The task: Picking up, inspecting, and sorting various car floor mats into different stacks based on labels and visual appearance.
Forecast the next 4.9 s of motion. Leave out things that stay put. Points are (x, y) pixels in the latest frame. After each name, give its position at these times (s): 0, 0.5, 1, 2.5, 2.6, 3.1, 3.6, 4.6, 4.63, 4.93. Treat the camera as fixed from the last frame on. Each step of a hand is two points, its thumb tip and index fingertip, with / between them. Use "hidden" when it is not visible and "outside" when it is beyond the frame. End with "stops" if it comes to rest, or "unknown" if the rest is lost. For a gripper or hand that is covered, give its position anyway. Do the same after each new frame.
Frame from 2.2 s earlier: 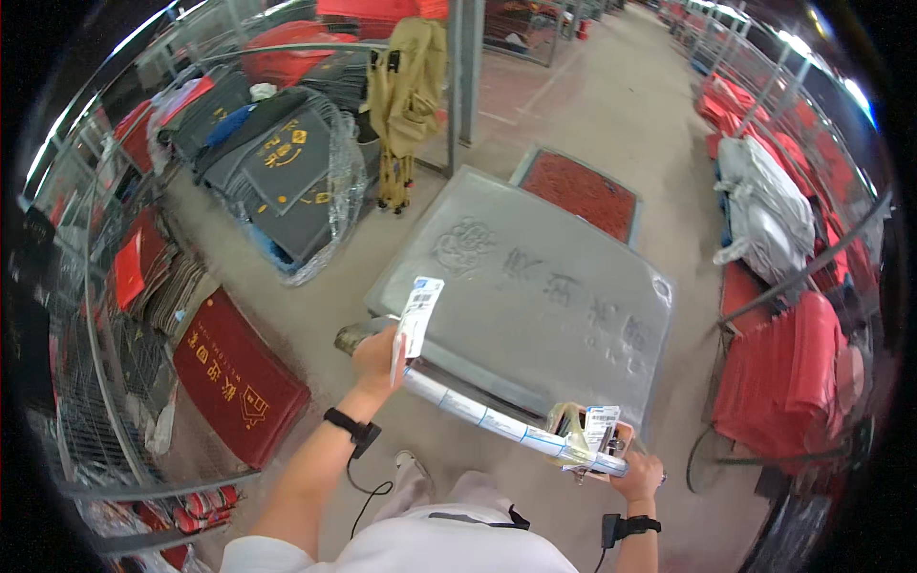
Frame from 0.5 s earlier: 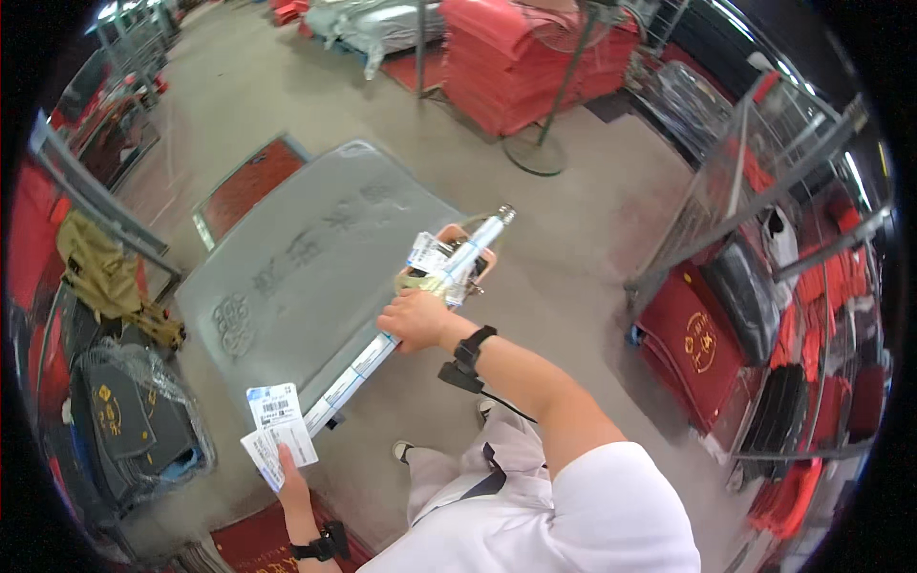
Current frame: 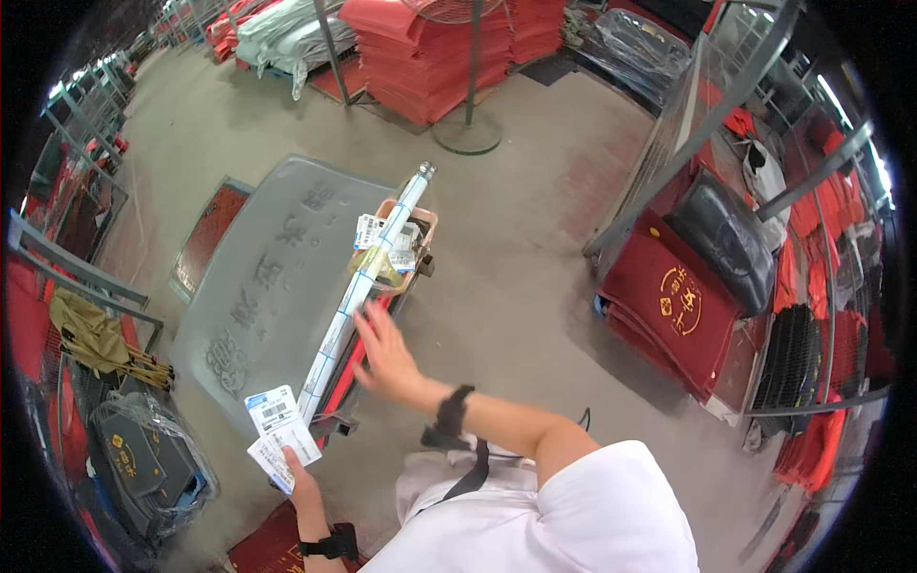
platform cart loaded with mats: (294, 286) (294, 286) (513, 319) (470, 318) stops
stack of shipping labels: (281, 435) (461, 417) (581, 441) outside outside outside (117, 525) (197, 531) (199, 528) (194, 523)
large gray mat with gold lettering: (160, 473) (160, 473) (160, 473) (160, 473) (160, 473) (160, 473) (160, 473) (151, 436) stops
left hand: (286, 448)/(271, 437) (474, 430)/(461, 412) (590, 449)/(578, 432) outside outside outside (119, 534)/(129, 531) (193, 526)/(198, 527) stops
right hand: (354, 366)/(353, 324) (491, 396)/(456, 402) (632, 415)/(618, 417) (653, 564)/(656, 569) outside outside (112, 513)/(106, 503) (160, 437)/(163, 436) (162, 436)/(165, 435) (161, 428)/(166, 425)

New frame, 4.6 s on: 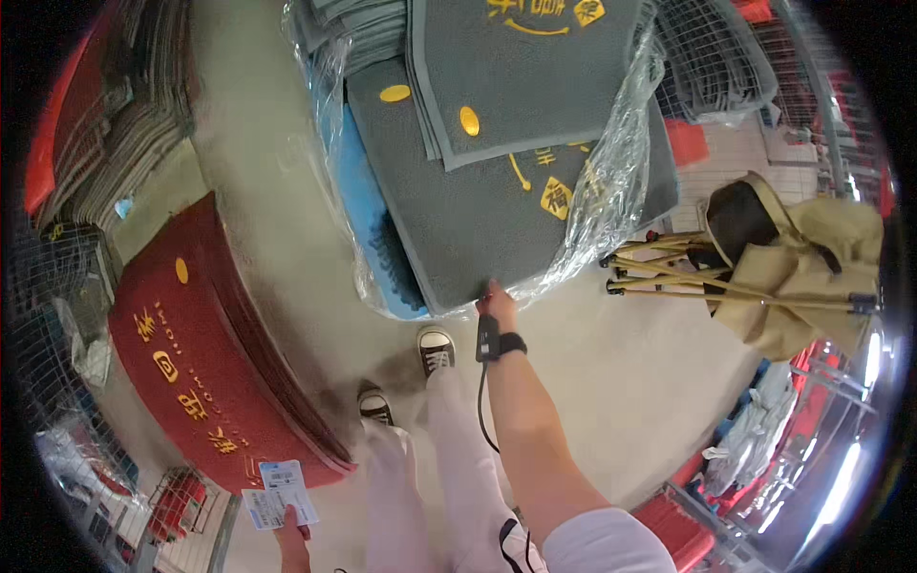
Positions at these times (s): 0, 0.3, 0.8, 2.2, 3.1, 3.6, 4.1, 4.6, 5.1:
stack of shipping labels: (281, 497) (298, 510) (318, 552) outside outside outside outside outside outside
large gray mat with gold lettering: (494, 212) (495, 226) (538, 215) hidden outside outside outside stops
left hand: (290, 508)/(287, 502) (302, 521)/(299, 516) (325, 565)/(314, 556) outside outside outside outside outside outside
right hand: (484, 289)/(481, 292) (502, 293)/(501, 303) (573, 294)/(576, 301) unknown

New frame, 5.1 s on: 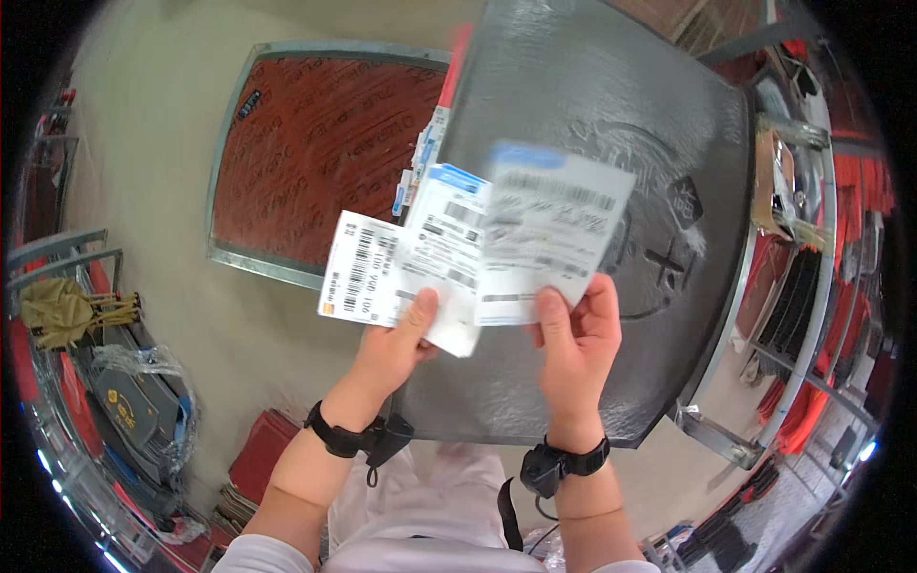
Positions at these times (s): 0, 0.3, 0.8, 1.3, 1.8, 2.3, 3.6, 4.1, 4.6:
stack of shipping labels: (411, 265) (381, 259) (486, 341) (404, 274) (256, 267) (209, 266) (181, 257) (178, 260) (223, 254)
large gray mat with gold lettering: (602, 244) (602, 244) (598, 234) (594, 213) stops
single shipping label: (556, 236) (494, 254) (581, 164) (410, 191) (392, 193) stops
left hand: (432, 297)/(436, 279) (374, 275)/(399, 248) (456, 344)/(463, 325) (395, 298)/(398, 284) (271, 297)/(287, 279) (193, 285)/(205, 272) (193, 285)/(199, 269) (188, 291)/(196, 281) (212, 267)/(225, 255)
right hand: (548, 295)/(556, 285) (486, 310)/(495, 291) (628, 192)/(615, 159) (414, 166)/(408, 165) (269, 283)/(278, 236) (227, 277)/(233, 261) (187, 288)/(166, 274) (178, 293)/(164, 275) (244, 247)/(229, 241)

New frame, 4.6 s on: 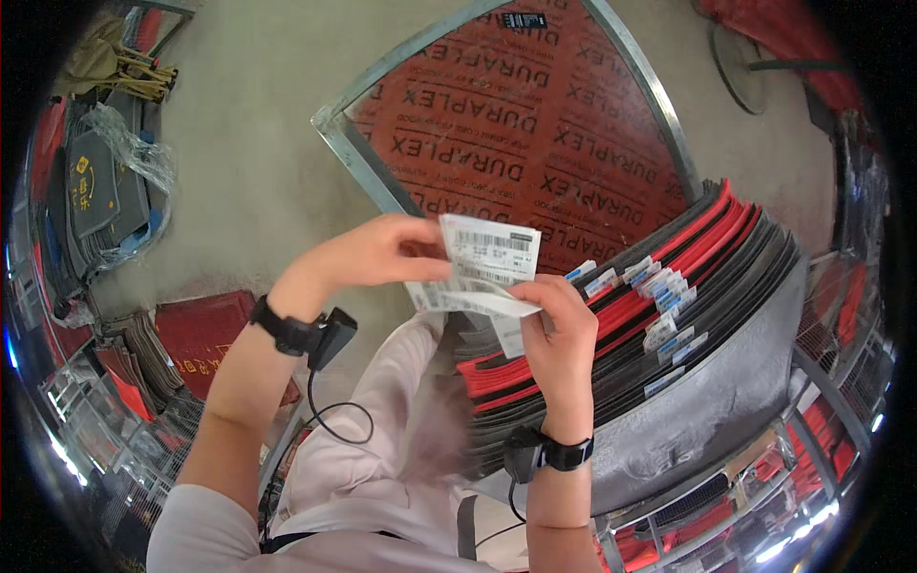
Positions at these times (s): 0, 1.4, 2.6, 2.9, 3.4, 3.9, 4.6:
stack of shipping labels: (480, 275) outside hidden hidden hidden (50, 362) (91, 362)
left hand: (445, 276)/(459, 257) outside unknown
right hand: (533, 313)/(523, 291) outside unknown

